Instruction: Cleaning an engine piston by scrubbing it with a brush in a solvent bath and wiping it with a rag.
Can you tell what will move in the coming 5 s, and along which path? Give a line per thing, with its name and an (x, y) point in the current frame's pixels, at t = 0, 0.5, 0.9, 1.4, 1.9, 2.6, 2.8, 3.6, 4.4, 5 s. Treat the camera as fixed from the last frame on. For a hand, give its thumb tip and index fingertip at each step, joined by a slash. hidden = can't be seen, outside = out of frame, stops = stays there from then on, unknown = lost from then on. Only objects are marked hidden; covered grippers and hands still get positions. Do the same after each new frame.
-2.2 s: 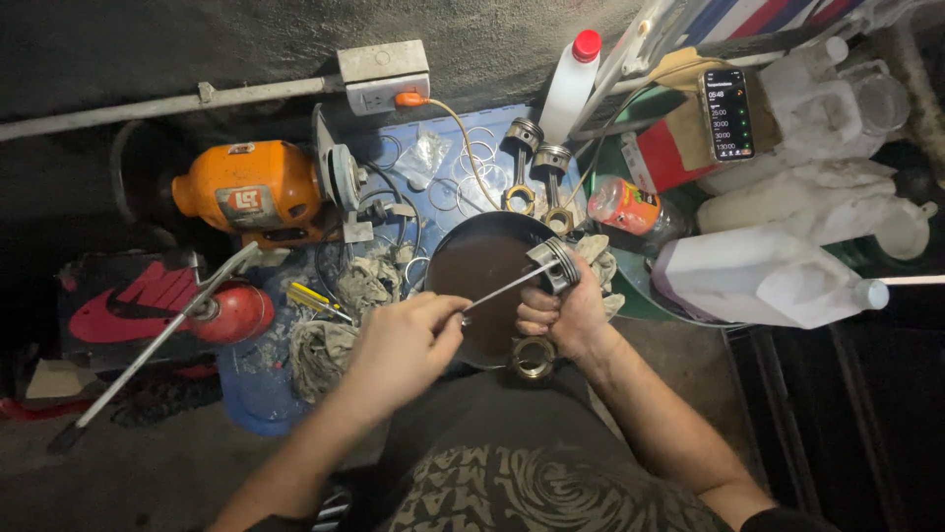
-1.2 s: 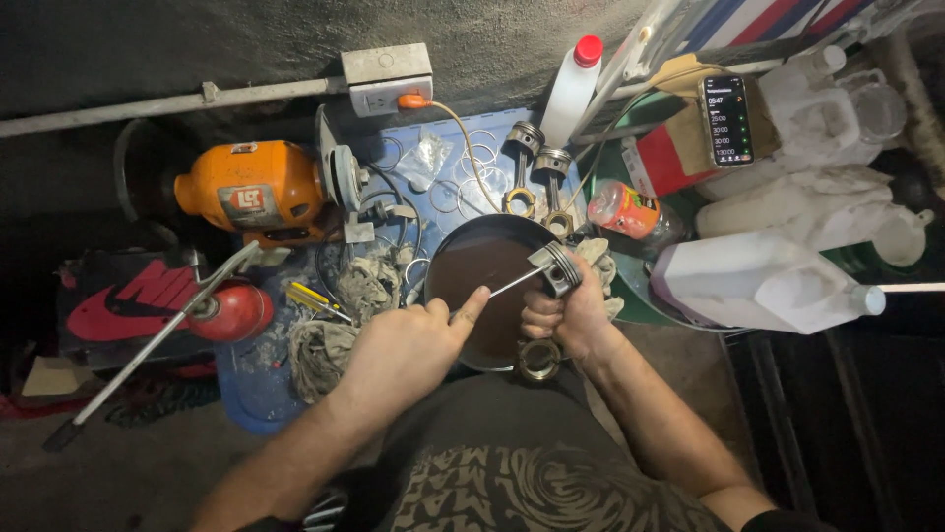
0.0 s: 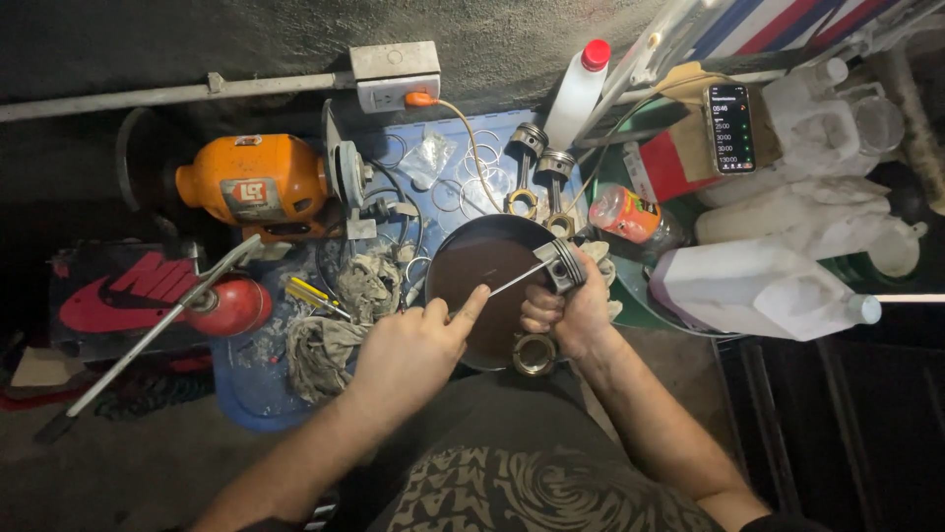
silver piston with connecting rod: (557, 272) (553, 276) (556, 275) (551, 279) (557, 278) (554, 271) (553, 273) (552, 270) (565, 253) (567, 261)
long screwdriver with red handle: (489, 294) (486, 304) (486, 304) (485, 311) (497, 313) (481, 303) (482, 305) (468, 285) (475, 302) (477, 313)
left hand: (455, 331)/(483, 292) (437, 346)/(477, 301) (438, 345)/(479, 300) (434, 349)/(480, 307) (468, 361)/(488, 308) (448, 344)/(476, 297) (452, 347)/(478, 301) (437, 331)/(448, 294) (443, 329)/(444, 321) (455, 340)/(441, 341)
right hand: (575, 248)/(546, 282) (565, 247)/(554, 291) (569, 243)/(560, 291) (564, 251)/(559, 299) (579, 251)/(550, 290) (575, 244)/(545, 282) (576, 244)/(545, 282) (581, 242)/(551, 282) (541, 276)/(541, 258) (540, 283)/(541, 266)

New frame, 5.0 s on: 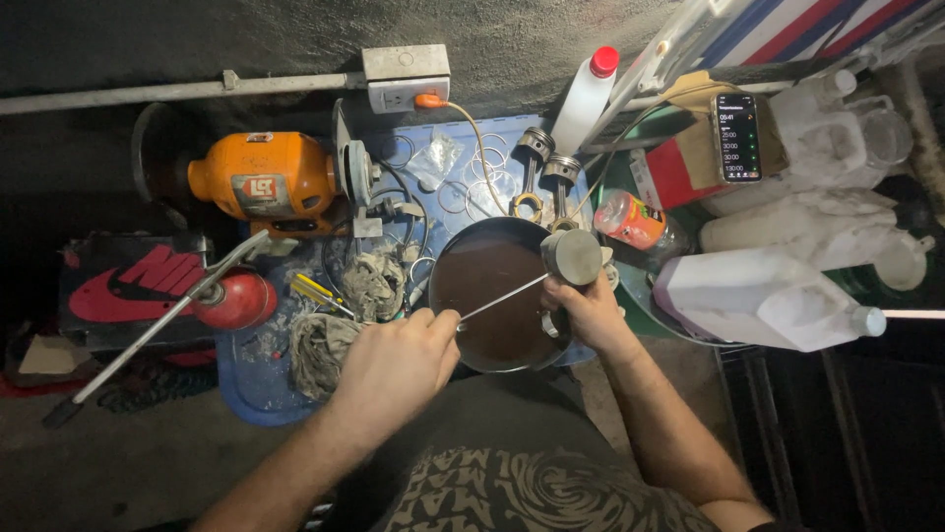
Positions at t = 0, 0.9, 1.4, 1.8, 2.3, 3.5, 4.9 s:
silver piston with connecting rod: (571, 262) (575, 275) (583, 285) (586, 287) (594, 286) (562, 264) (524, 290)
long screwdriver with red handle: (480, 310) (476, 324) (483, 324) (480, 308) (484, 313) (462, 272) (470, 259)
left hand: (458, 336)/(444, 338) (448, 337)/(432, 359) (453, 334)/(437, 360) (453, 330)/(429, 338) (457, 331)/(433, 332) (448, 293)/(438, 291) (506, 291)/(493, 255)
right hand: (543, 283)/(545, 266) (542, 294)/(558, 259) (550, 298)/(582, 266) (541, 301)/(556, 292) (580, 311)/(566, 304) (567, 286)/(558, 245) (526, 308)/(510, 298)

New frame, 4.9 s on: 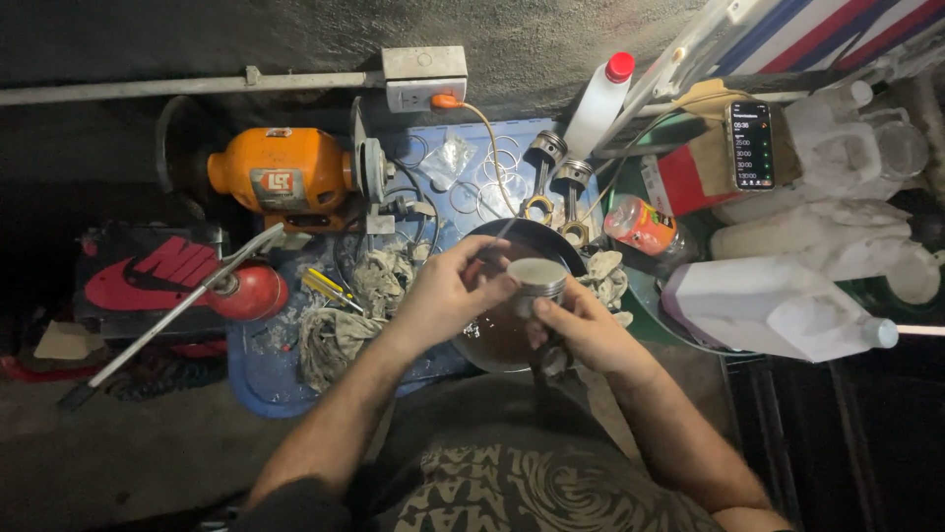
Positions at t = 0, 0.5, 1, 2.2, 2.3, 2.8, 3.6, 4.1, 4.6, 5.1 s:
silver piston with connecting rod: (536, 287) (578, 270) (591, 263) (596, 264) (599, 265) (598, 272) (581, 280) (570, 280) (572, 281) (557, 287)
long screwdriver with red handle: (484, 254) (495, 274) (500, 298) (505, 312) (505, 314) (504, 318) (494, 322) (487, 297) (487, 293) (479, 307)
left hand: (520, 285)/(507, 251) (473, 302)/(484, 298) (475, 307)/(456, 324) (482, 327)/(457, 344) (482, 329)/(457, 344) (474, 332)/(456, 347) (467, 336)/(447, 348) (483, 300)/(447, 304) (482, 297)/(442, 305) (474, 310)/(434, 320)
right hand: (537, 305)/(522, 295) (597, 275)/(557, 270) (580, 279)/(583, 239) (570, 285)/(587, 237) (569, 287)/(587, 240) (574, 302)/(589, 254) (555, 310)/(562, 253) (546, 301)/(541, 253) (542, 292)/(548, 259) (534, 305)/(547, 268)

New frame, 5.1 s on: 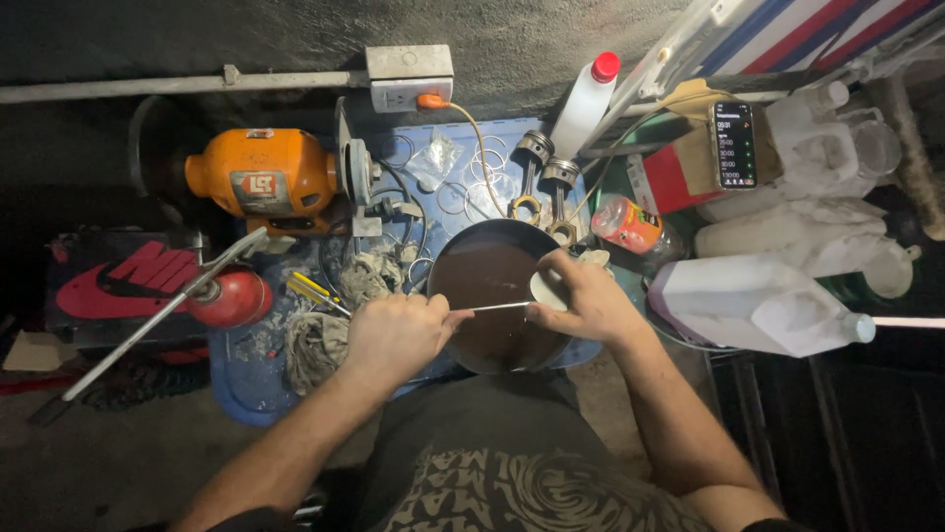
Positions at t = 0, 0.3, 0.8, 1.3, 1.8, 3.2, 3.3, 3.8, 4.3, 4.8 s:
silver piston with connecting rod: (549, 290) (538, 292) (523, 284) (519, 291) (519, 288) (514, 285) (518, 287) (516, 290) stops
long screwdriver with red handle: (471, 310) (472, 313) (460, 303) (457, 302) (456, 298) (452, 299) (454, 299) (455, 301) (450, 297) (443, 294)
left hand: (466, 314)/(426, 324) (467, 318)/(427, 327) (459, 310)/(423, 318) (457, 307)/(422, 309) (455, 303)/(420, 305) (451, 304)/(418, 306) (452, 305)/(418, 307) (455, 306)/(420, 306) (451, 305)/(417, 313) (446, 299)/(404, 313)
right hand: (527, 308)/(539, 270) (523, 315)/(517, 272) (514, 311)/(508, 264) (510, 303)/(512, 272) (507, 298)/(510, 271) (504, 301)/(496, 259) (509, 301)/(510, 256) (507, 303)/(507, 275) (505, 300)/(505, 266) (507, 307)/(521, 258)

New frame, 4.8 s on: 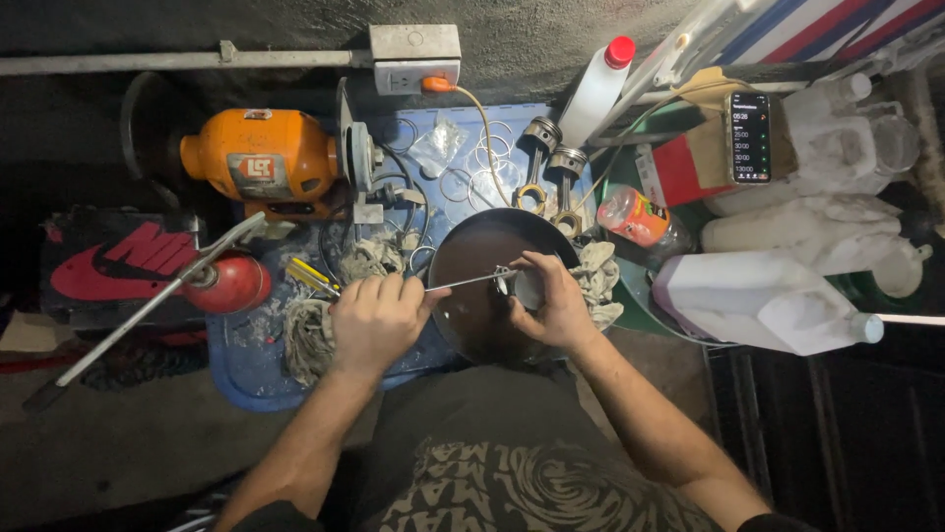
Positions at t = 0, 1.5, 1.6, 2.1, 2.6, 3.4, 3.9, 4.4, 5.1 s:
long screwdriver with red handle: (446, 287) (458, 292) (459, 294) (461, 294) (463, 295) (459, 292) stops
left hand: (449, 291)/(406, 305) (461, 297)/(427, 300) (462, 299)/(429, 300) (465, 298)/(432, 300) (463, 295)/(428, 294) (461, 295)/(424, 297) stops
right hand: (511, 300)/(526, 250) (518, 300)/(522, 260) (516, 301)/(523, 261) (516, 297)/(518, 255) (512, 303)/(514, 270) (513, 292)/(516, 247) (517, 301)/(525, 258) (516, 295)/(511, 257) (508, 299)/(506, 271)

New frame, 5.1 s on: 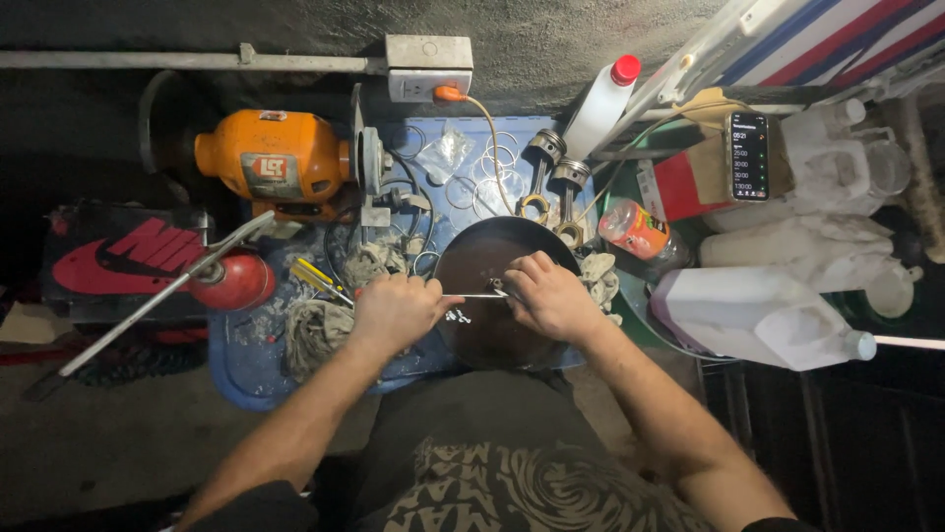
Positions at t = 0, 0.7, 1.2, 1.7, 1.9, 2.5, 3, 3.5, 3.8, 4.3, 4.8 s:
long screwdriver with red handle: (456, 296) (455, 299) (456, 295) (455, 306) (455, 301) (451, 307) (446, 289) (442, 280) (436, 285) (443, 292) (445, 288)
left hand: (459, 299)/(421, 300) (458, 303)/(422, 306) (462, 298)/(423, 303) (458, 310)/(421, 309) (457, 303)/(419, 302) (457, 313)/(420, 319) (451, 296)/(416, 309) (447, 286)/(412, 300) (437, 288)/(432, 290) (438, 293)/(438, 297) (463, 291)/(424, 292)
right hand: (509, 303)/(508, 275) (508, 303)/(509, 273) (507, 295)/(518, 259) (505, 313)/(502, 279) (506, 309)/(504, 278) (502, 303)/(508, 284) (503, 295)/(536, 236) (503, 303)/(531, 247) (503, 301)/(521, 259) (505, 299)/(518, 263) (497, 305)/(516, 268)

